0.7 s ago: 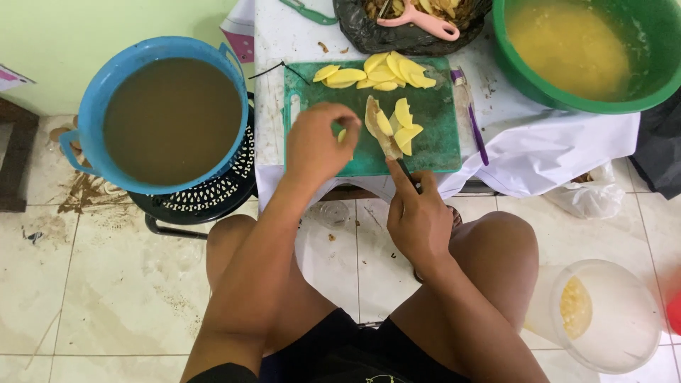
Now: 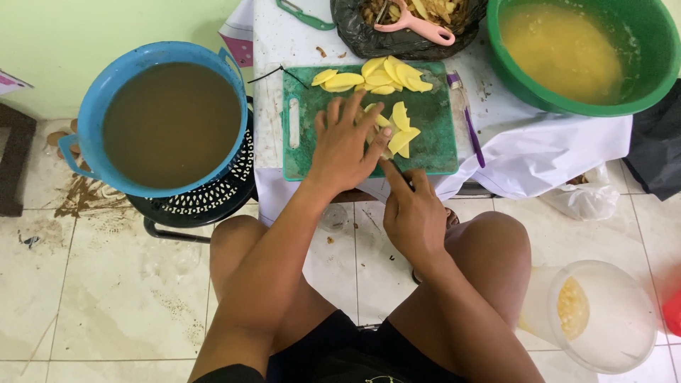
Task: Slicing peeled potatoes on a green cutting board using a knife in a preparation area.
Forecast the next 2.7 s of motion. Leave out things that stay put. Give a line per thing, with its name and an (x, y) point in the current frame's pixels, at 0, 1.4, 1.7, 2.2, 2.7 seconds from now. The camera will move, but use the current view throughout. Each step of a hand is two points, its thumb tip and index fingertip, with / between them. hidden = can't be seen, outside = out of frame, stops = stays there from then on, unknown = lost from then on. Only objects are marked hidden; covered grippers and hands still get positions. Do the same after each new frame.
black-handled knife: (388, 157) (441, 111) (419, 108) (400, 126) (351, 165)
bunch of potato slices: (400, 130) (404, 94) (406, 96) stops
left hand: (388, 129)/(380, 107) (334, 161)/(337, 137) (332, 159)/(337, 141) (337, 157)/(340, 145) (337, 153)/(339, 149)
right hand: (399, 189)/(382, 161) (485, 123)/(471, 107) (455, 114)/(445, 103) (418, 156)/(415, 131) (364, 212)/(359, 175)

